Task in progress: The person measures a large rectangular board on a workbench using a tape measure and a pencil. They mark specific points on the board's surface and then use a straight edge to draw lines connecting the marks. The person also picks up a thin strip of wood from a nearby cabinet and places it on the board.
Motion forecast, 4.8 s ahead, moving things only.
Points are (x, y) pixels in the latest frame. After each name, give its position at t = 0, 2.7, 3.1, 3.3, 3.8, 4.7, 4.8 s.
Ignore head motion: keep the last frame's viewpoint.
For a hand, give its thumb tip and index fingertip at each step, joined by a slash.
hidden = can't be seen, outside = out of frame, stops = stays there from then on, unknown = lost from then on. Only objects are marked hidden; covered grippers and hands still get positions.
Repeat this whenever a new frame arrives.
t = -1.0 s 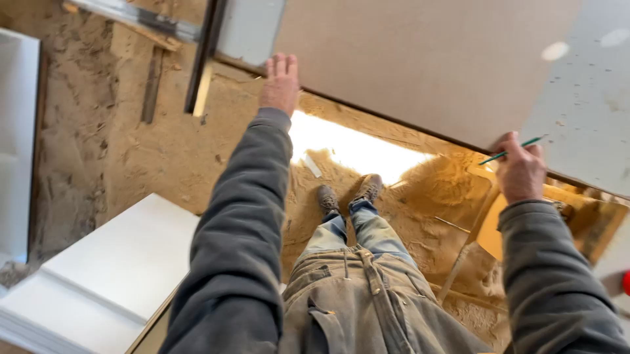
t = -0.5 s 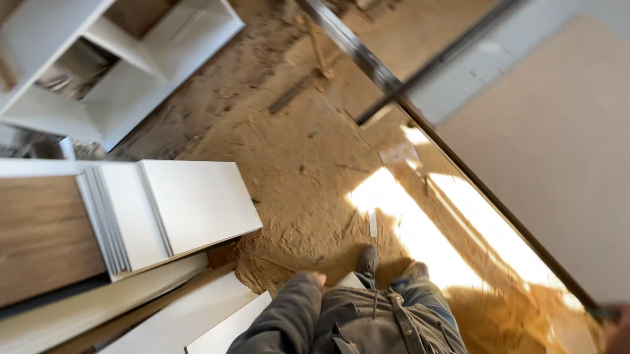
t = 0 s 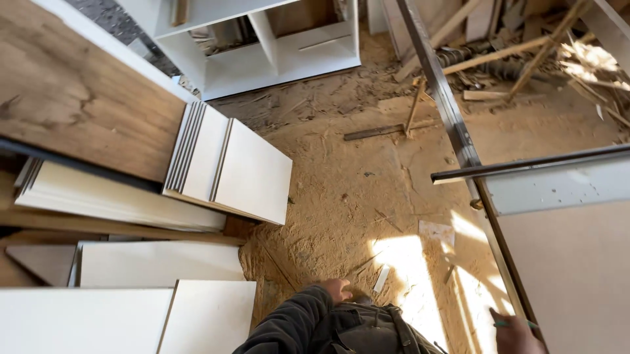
green pencil: (516, 324) (348, 120) (345, 92) (338, 99) (338, 96) (382, 102) (389, 103)
right hand: (483, 326)/(486, 326) (337, 112)/(343, 121) (337, 87)/(342, 88) (331, 97)/(333, 97) (331, 95)/(334, 97) (376, 92)/(379, 101) (384, 94)/(386, 102)

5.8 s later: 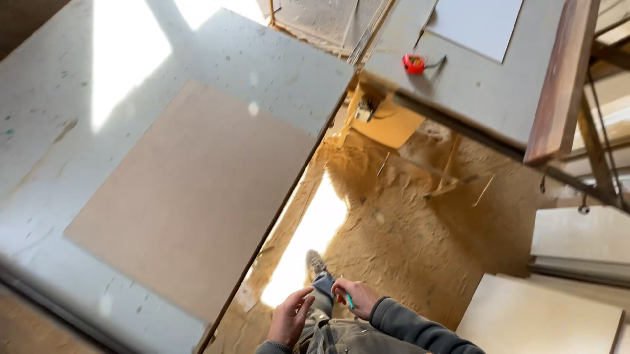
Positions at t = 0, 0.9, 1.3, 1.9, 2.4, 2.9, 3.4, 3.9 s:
brown rectangular MDF board: (192, 192) (192, 192) (192, 192) (192, 192) (192, 192) (248, 214) (224, 230) hidden
red tape measure: (413, 65) (384, 58) (383, 60) (336, 183) (315, 179) (316, 169) (322, 173) (340, 122)
green pencil: (348, 299) (396, 48) (391, 48) (341, 160) (317, 161) (317, 151) (321, 151) (331, 89)
left hand: (313, 300)/(313, 289) (366, 148)/(359, 149) (360, 136)/(352, 138) (320, 194)/(322, 188) (302, 196)/(308, 196) (309, 257)/(312, 256) (267, 293)/(277, 281) unknown
right hand: (336, 290)/(336, 293) (385, 59)/(388, 33) (379, 58)/(380, 44) (342, 178)/(329, 178) (316, 176)/(308, 181) (315, 168)/(305, 169) (321, 167)/(308, 168) (337, 102)/(318, 110)

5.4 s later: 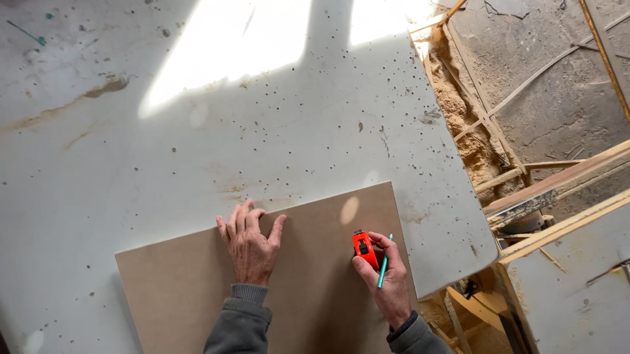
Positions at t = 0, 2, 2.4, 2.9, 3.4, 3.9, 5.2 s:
brown rectangular MDF board: (276, 305) (288, 325) (288, 325) (288, 325) (288, 319) (229, 343) outside
red tape measure: (364, 251) (357, 325) (372, 326) (389, 328) (404, 351) outside outside
green pencil: (385, 262) hidden (427, 310) (444, 246) (432, 293) outside (380, 334)
left hand: (282, 219)/(261, 213) (349, 314)/(360, 289) (376, 324)/(359, 282) (398, 322)/(390, 301) (387, 312)/(393, 321) (356, 340)/(361, 348) outside

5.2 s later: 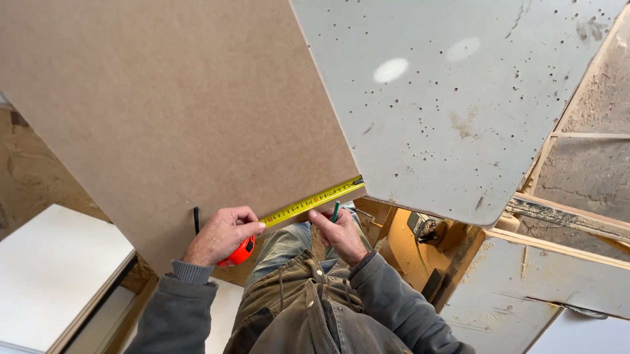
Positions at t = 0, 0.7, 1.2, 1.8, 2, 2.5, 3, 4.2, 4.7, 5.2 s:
brown rectangular MDF board: (177, 93) (188, 134) (188, 134) (188, 134) (188, 134) (188, 134) (188, 134) (225, 136) (225, 159) (225, 159)
red tape measure: (237, 252) (251, 259) (248, 259) (247, 259) (247, 259) (247, 254) (237, 246) (156, 102) (156, 88) (154, 83)
green pencil: (336, 211) (392, 164) (383, 166) (380, 167) (379, 166) (416, 146) (392, 208) (413, 231) outside outside
left hand: (262, 226)/(257, 233) (271, 233)/(265, 239) (269, 233)/(265, 238) (268, 232)/(264, 237) (268, 232)/(264, 237) (267, 229)/(264, 234) (260, 225)/(256, 229) (185, 71)/(182, 79) (185, 59)/(182, 70) (183, 53)/(176, 69)
right hand: (313, 213)/(306, 219) (371, 171)/(363, 165) (361, 180)/(361, 175) (359, 179)/(358, 174) (359, 179)/(358, 174) (382, 151)/(377, 147) (381, 201)/(379, 209) (399, 227)/(396, 239) outside outside

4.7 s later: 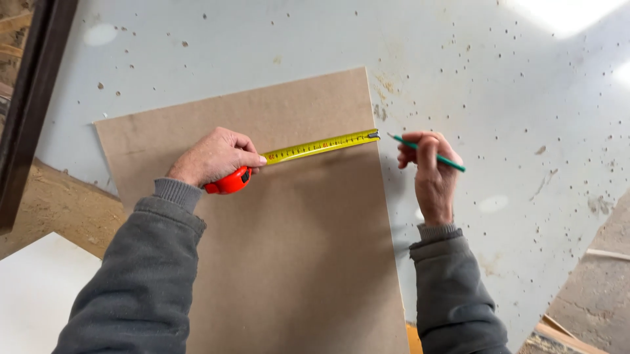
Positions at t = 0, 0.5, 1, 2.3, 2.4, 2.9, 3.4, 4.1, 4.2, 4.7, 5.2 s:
brown rectangular MDF board: (271, 236) (271, 236) (271, 236) (271, 236) (271, 236) (271, 236) (271, 236) (271, 236) (271, 236) (271, 236) (287, 218)
red tape measure: (228, 180) (229, 187) (227, 188) (224, 191) (225, 191) (223, 190) (221, 184) (350, 257) (377, 259) (445, 237) (513, 230)
green pencil: (427, 152) (409, 107) (401, 110) (395, 113) (395, 113) (414, 101) (440, 88) (471, 281) (452, 308) (490, 303) (508, 315)
left hand: (261, 160)/(254, 166) (261, 156)/(250, 165) (260, 153)/(249, 162) (263, 153)/(253, 163) (263, 153)/(252, 163) (264, 152)/(251, 162) (258, 156)/(250, 164) (387, 254)/(387, 264) (413, 260)/(415, 271) (459, 304)/(445, 272) (205, 343)/(180, 349)
right hand: (441, 137)/(409, 141) (389, 109)/(383, 111) (383, 114)/(382, 113) (378, 119)/(377, 117) (378, 119)/(376, 118) (387, 111)/(385, 111) (425, 73)/(412, 71) (466, 261)/(457, 248) (443, 292)/(445, 278) (468, 285)/(487, 283) (492, 292)/(508, 300)

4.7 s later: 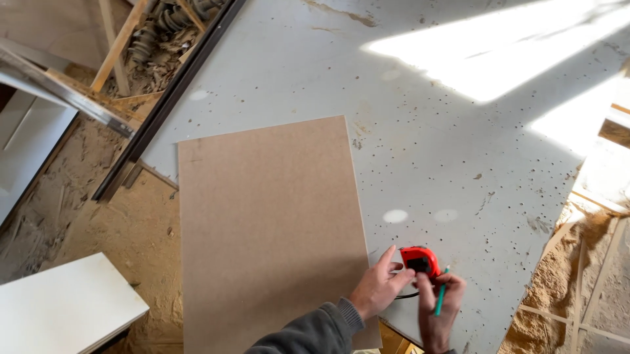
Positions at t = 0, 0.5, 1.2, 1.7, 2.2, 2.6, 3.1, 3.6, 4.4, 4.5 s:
brown rectangular MDF board: (273, 246) (290, 244) (293, 182) (303, 186) (303, 186) (303, 186) hidden hidden hidden hidden
red tape measure: (419, 262) (474, 255) (474, 255) (474, 255) hidden hidden hidden hidden hidden hidden
green pencil: (441, 293) (465, 318) (359, 350) outside outside outside outside outside outside outside
left hand: (403, 269)/(398, 254) (198, 331)/(175, 336) (174, 250)/(176, 241) (204, 331)/(204, 324) outside outside outside outside outside outside
right hand: (423, 276)/(439, 277) (451, 297)/(463, 302) (357, 336)/(356, 330) outside (215, 353)/(212, 347) outside outside outside outside outside

